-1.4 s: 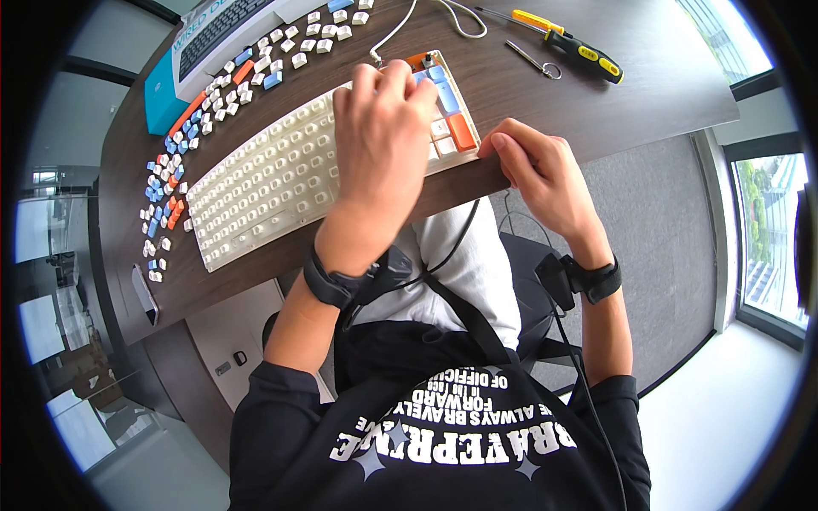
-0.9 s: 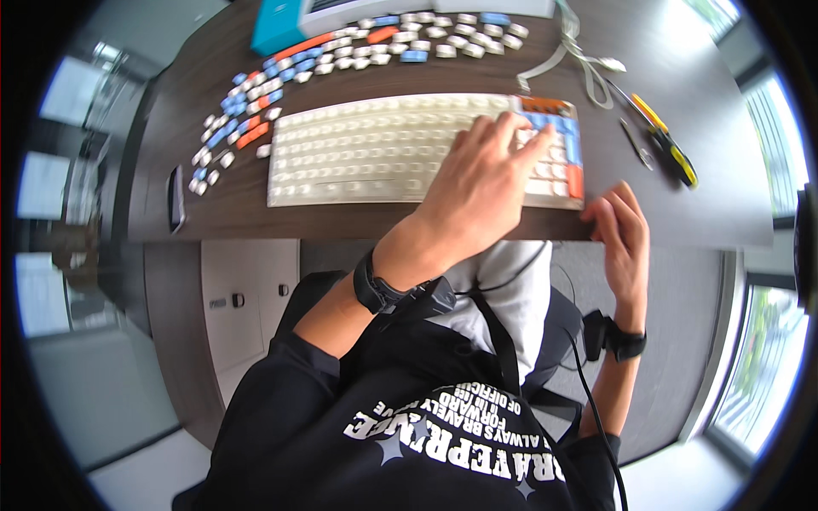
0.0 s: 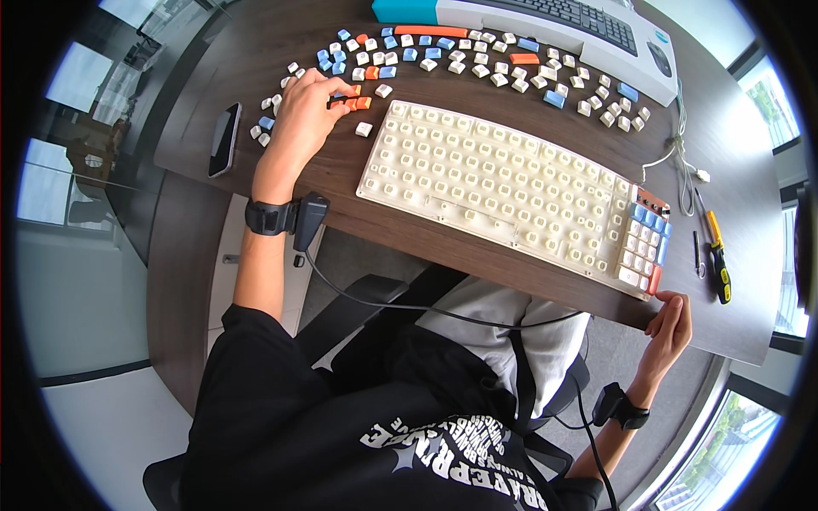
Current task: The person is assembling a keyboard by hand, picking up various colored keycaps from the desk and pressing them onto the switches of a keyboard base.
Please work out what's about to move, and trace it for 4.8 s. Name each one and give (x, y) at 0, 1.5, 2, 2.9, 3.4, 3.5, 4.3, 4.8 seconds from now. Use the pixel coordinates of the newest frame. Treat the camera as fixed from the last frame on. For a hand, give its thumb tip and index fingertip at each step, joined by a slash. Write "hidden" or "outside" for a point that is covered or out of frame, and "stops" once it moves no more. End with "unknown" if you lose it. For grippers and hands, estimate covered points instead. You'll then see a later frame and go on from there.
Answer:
orange keycap: (351, 103) (583, 250) (583, 250) hidden hidden hidden (591, 259) (591, 259)
orange keycap: (336, 105) (336, 105) (336, 105) (336, 105) (336, 105) (336, 105) (338, 106) (420, 154)
left hand: (341, 107)/(344, 91) (569, 256)/(588, 244) (570, 252)/(587, 241) (565, 262)/(581, 246) (571, 273)/(581, 253) (562, 269)/(582, 246) (332, 109)/(332, 99) (404, 163)/(408, 144)
right hand: (679, 296)/(657, 297) (665, 290)/(647, 291) stops

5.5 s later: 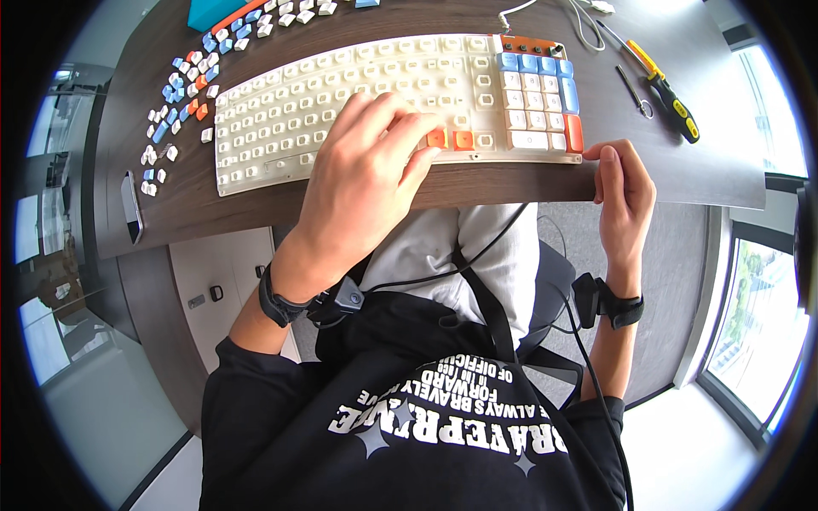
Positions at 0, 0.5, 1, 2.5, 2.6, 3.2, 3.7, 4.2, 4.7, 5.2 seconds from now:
orange keycap: (202, 112) (202, 112) (202, 112) (202, 112) (202, 112) hidden hidden (206, 109) (206, 115) (464, 140)
left hand: (427, 149)/(434, 124) (426, 150)/(432, 126) (427, 151)/(435, 130) (429, 150)/(434, 138) (428, 150)/(431, 138) (426, 159)/(435, 142) (209, 112)/(204, 110) (206, 108)/(200, 96) (211, 112)/(206, 108) (443, 156)/(457, 129)

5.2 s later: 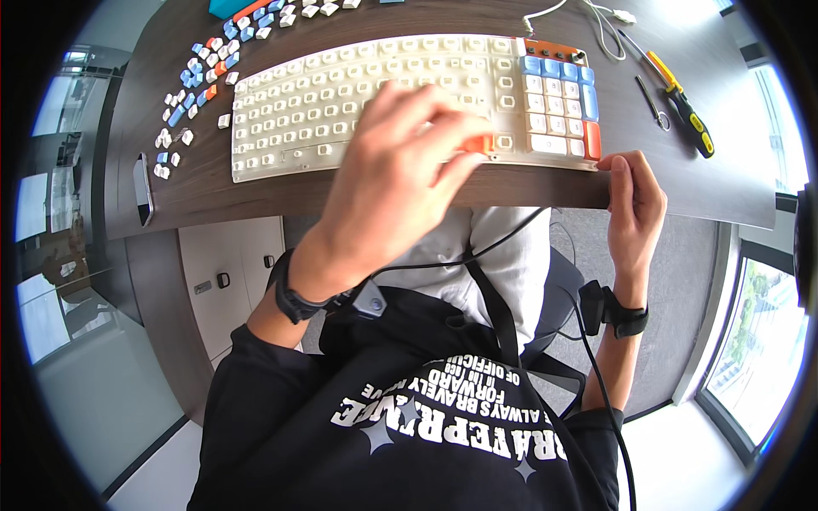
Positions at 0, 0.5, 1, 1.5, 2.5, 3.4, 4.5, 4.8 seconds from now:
orange keycap: (484, 142) (508, 143) stops
orange keycap: (211, 92) (211, 92) (211, 92) (211, 92) (251, 87) (485, 115) (487, 121) hidden
left hand: (463, 157)/(478, 130) (495, 152)/(506, 132) (481, 180)/(507, 139) (280, 97)/(276, 68) (246, 98)/(243, 85) (475, 135)/(476, 122) (480, 140)/(478, 132) (470, 148)/(485, 129)

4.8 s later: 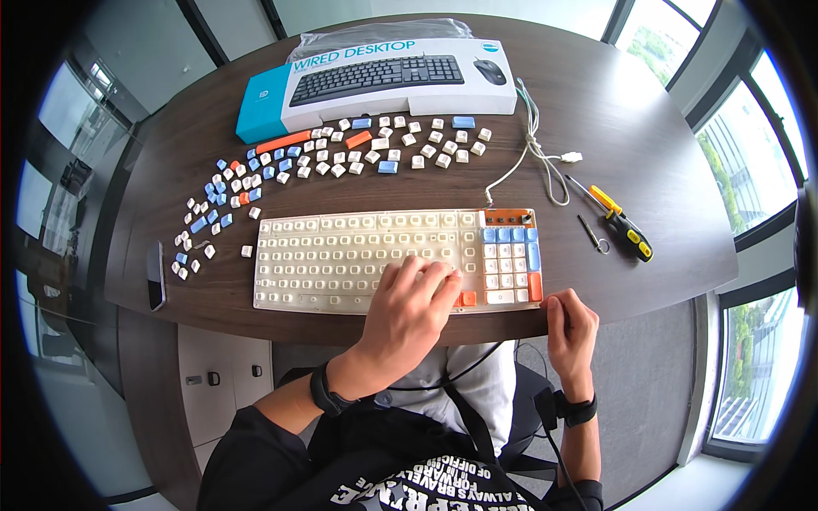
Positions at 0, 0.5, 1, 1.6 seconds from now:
left hand: (442, 299)/(454, 284) (433, 318)/(451, 283) (423, 321)/(451, 280) (433, 329)/(459, 290)

